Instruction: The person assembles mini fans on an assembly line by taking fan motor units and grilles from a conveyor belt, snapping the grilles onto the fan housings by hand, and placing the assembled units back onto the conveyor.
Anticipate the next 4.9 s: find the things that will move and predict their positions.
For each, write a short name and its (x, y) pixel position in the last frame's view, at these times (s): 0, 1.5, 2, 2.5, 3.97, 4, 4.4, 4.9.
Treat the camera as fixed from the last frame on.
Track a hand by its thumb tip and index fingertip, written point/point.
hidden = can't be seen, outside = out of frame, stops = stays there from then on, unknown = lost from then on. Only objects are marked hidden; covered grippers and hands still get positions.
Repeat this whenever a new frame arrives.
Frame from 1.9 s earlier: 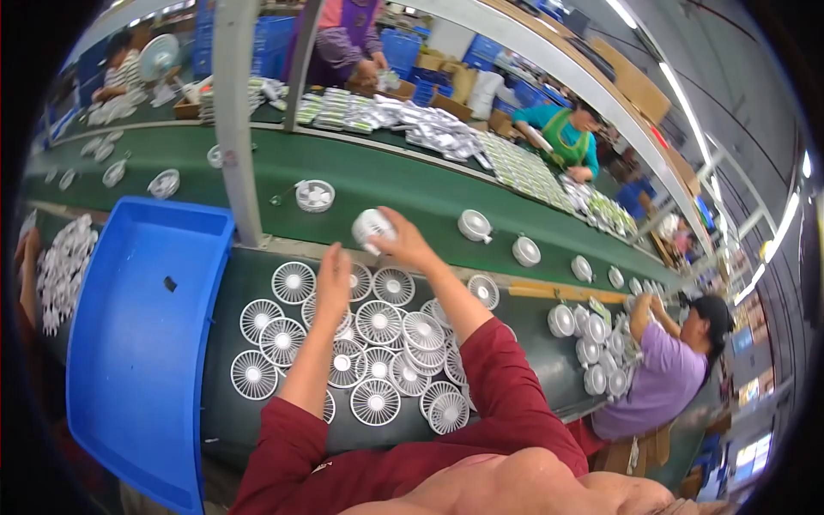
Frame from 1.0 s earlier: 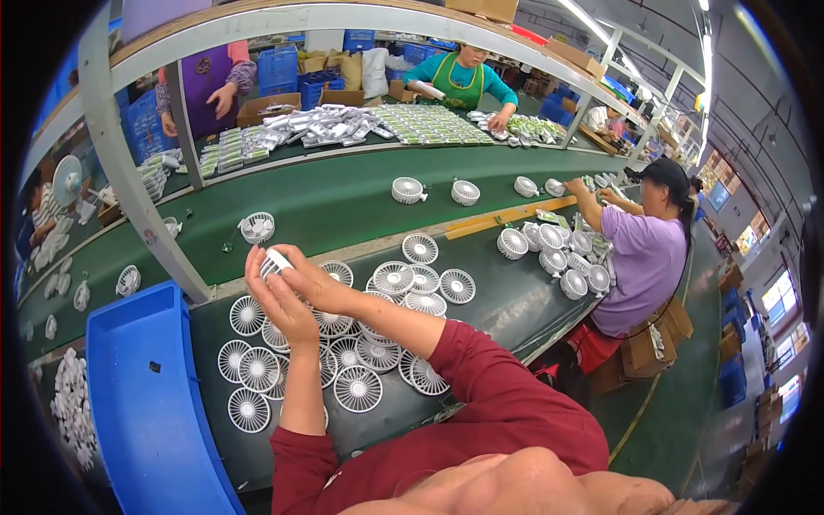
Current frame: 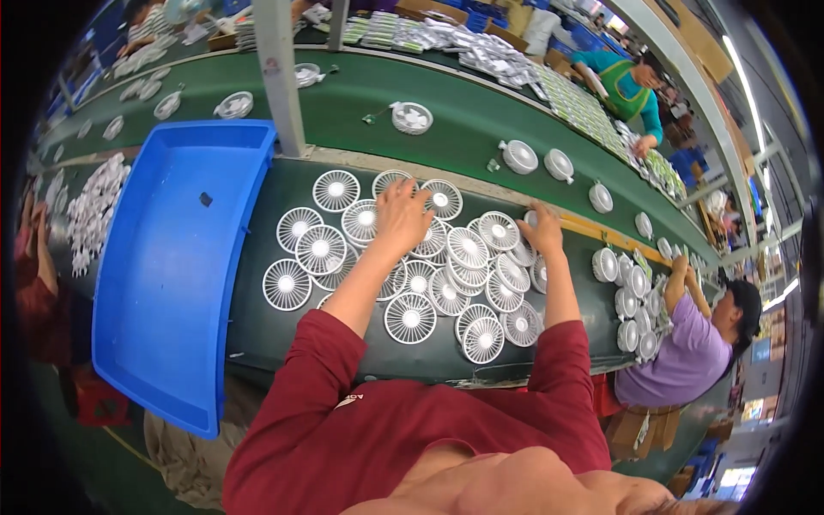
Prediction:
white mini fan head: (412, 118) (429, 142) (402, 168) (413, 156) (546, 159) stops
round white fan grille: (532, 221) (440, 135) (417, 160) (422, 151) hidden hidden hidden hidden
round white fan grille: (440, 200) (440, 200) (440, 200) (440, 200) (440, 200) (438, 199) (441, 185) (432, 81)
left hand: (428, 214)/(425, 194) (440, 186)/(423, 169) (407, 151)/(413, 136) (424, 164)/(409, 139) (414, 205)/(412, 192) (415, 205)/(413, 191) (418, 208)/(414, 190) (423, 216)/(419, 197)
right hand: (516, 224)/(531, 204) (438, 134)/(438, 125) (426, 174)/(428, 132) (440, 153)/(429, 135) (454, 220)/(442, 181) (451, 226)/(436, 187) (448, 197)/(442, 182) (425, 77)/(432, 77)

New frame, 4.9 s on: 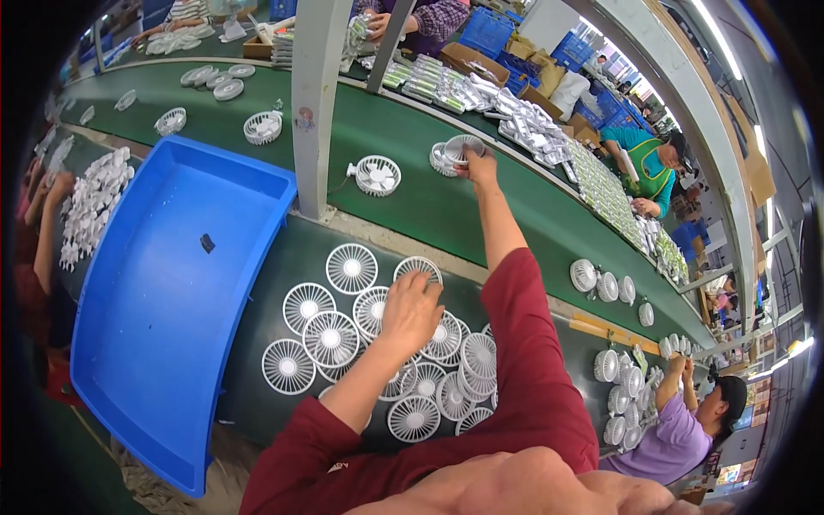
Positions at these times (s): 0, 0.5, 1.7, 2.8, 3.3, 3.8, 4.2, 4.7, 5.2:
white mini fan head: (447, 158) (474, 164) (530, 364) (591, 303) stops
white mini fan head: (377, 175) (377, 175) (377, 175) (377, 175) (377, 175) (474, 226) (477, 250) (451, 343) (447, 315)
round white fan grille: (465, 149) (465, 163) (427, 272) hidden hidden hidden hidden hidden hidden
round white fan grille: (417, 276) (417, 276) hidden (413, 268) (483, 196) (463, 213) (453, 224) (411, 248) (417, 257)
left hand: (437, 309)/(437, 288) (434, 308)/(436, 287) (405, 263)/(418, 246) (410, 250)/(402, 237) (413, 255)/(406, 240) (406, 262)/(401, 246) (414, 259)/(403, 237) (381, 247)/(386, 220) (413, 255)/(384, 225)
right hand: (459, 144)/(465, 144) (450, 159)/(462, 146) (420, 293)/(429, 246) (409, 289)/(417, 246) (481, 203)/(492, 192) (445, 227)/(463, 204) (436, 225)/(449, 198) (398, 276)/(409, 218) (419, 245)/(413, 226)

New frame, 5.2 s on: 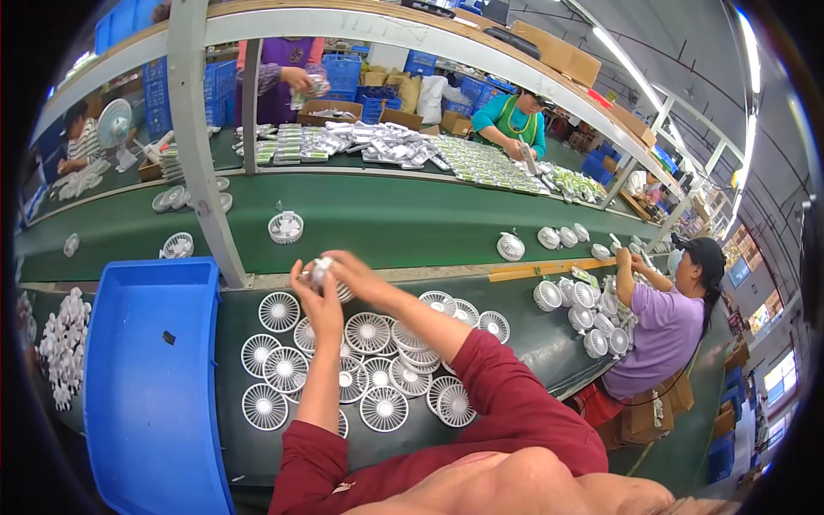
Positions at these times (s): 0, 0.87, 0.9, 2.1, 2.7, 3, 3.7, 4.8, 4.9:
white mini fan head: (327, 277) (534, 247) stops
white mini fan head: (286, 228) (286, 228) (286, 228) (318, 251) (341, 272) (342, 266) (490, 238) stops
white mini fan head: (178, 246) (178, 246) (178, 246) (178, 246) (178, 246) (178, 246) (178, 246) (262, 241) (271, 232)
round white fan grille: (436, 305) (429, 270) (421, 263) (322, 244) (329, 272) (325, 264) hidden hidden hidden
left hand: (327, 274)/(298, 262) (359, 291)/(347, 273) (360, 290)/(348, 273) (307, 273)/(311, 268) (317, 270)/(313, 251) (333, 276)/(312, 256) (362, 274)/(357, 254) (350, 277)/(349, 265) (354, 271)/(354, 260)
right hand: (329, 265)/(322, 255) (433, 275)/(436, 271) (427, 268)/(430, 265) (322, 255)/(322, 228) (340, 303)/(337, 247) (346, 268)/(332, 249) (325, 285)/(319, 260) (283, 252)/(278, 219) (286, 250)/(280, 215)

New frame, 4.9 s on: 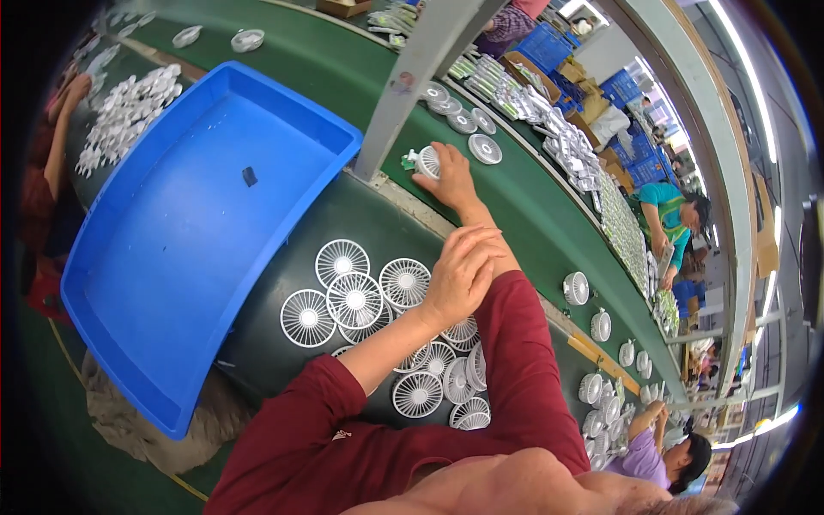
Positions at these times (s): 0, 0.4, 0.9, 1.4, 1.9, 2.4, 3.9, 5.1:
white mini fan head: (431, 162) (484, 206) (540, 300) (574, 334) (537, 295) (564, 283) (606, 302) (606, 302)
left hand: (487, 262)/(496, 254) (446, 235)/(432, 202) (431, 213)/(450, 195) (479, 264)/(491, 230) (459, 237)/(461, 214) (478, 301)/(484, 287) (463, 323)/(469, 304) (464, 324)/(470, 305)
right hand: (415, 177)/(432, 142) (435, 194)/(450, 167) (438, 267)/(484, 205) (498, 252)/(471, 221) (463, 240)/(463, 210) (517, 276)/(544, 262) (512, 274)/(519, 269) (513, 275)/(520, 269)

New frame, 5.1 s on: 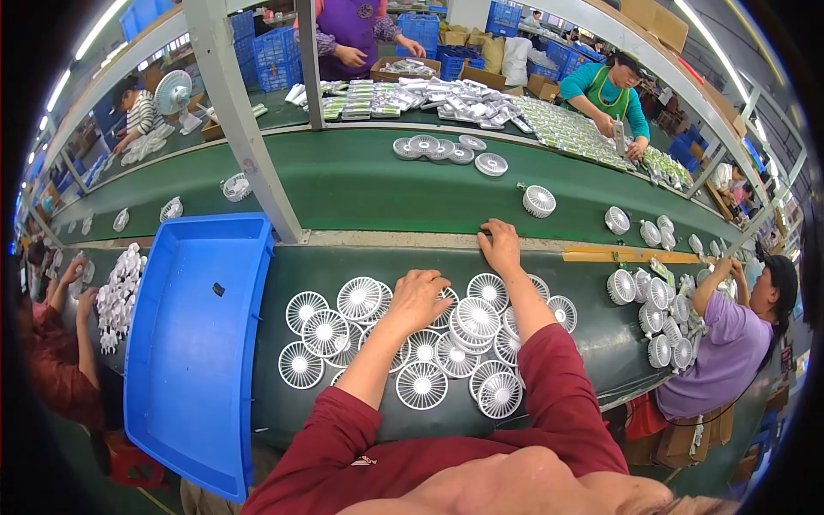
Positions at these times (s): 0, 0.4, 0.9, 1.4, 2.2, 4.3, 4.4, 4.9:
round white fan grille: (491, 164) (491, 164) (491, 164) (491, 164) (532, 157) (546, 217) stops
round white fan grille: (472, 142) (472, 142) (472, 142) (472, 142) (472, 142) (542, 161) (542, 161) (547, 174)

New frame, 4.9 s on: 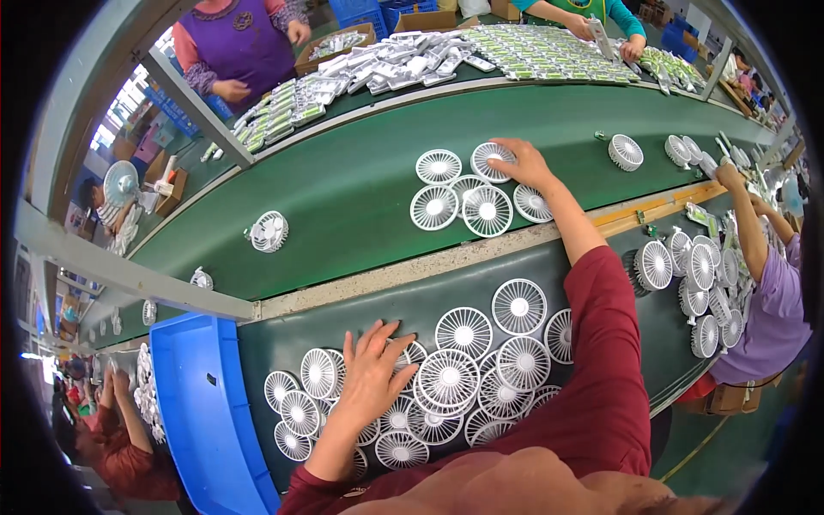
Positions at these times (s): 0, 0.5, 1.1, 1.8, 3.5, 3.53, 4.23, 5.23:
white mini fan head: (269, 232) (269, 232) (269, 232) (269, 232) (373, 286) (366, 284) (271, 401) (491, 242)
round white fan grille: (533, 202) (533, 202) (533, 202) (533, 202) (484, 219) (497, 217) (355, 305) hidden
round white fan grille: (493, 161) (482, 181) (472, 190) (409, 230) hidden hidden hidden hidden
round white fan grille: (438, 166) (438, 166) (414, 187) (378, 293) hidden hidden hidden hidden
round white fan grille: (469, 194) (469, 194) (469, 194) (374, 264) hidden hidden hidden hidden
left hand: (410, 369)/(406, 339) (426, 172)/(405, 145) (412, 194)/(402, 178) (365, 297)/(367, 276) (381, 243)/(395, 239) (367, 241)/(385, 237) (307, 304)/(334, 283) (326, 260)/(323, 253)
right hand: (488, 164)/(491, 142) (474, 181)/(477, 159) (463, 193)/(461, 169) (417, 248)/(412, 236) (493, 250)/(470, 213) (492, 227)/(471, 198) (341, 331)/(308, 295) (496, 207)/(507, 176)

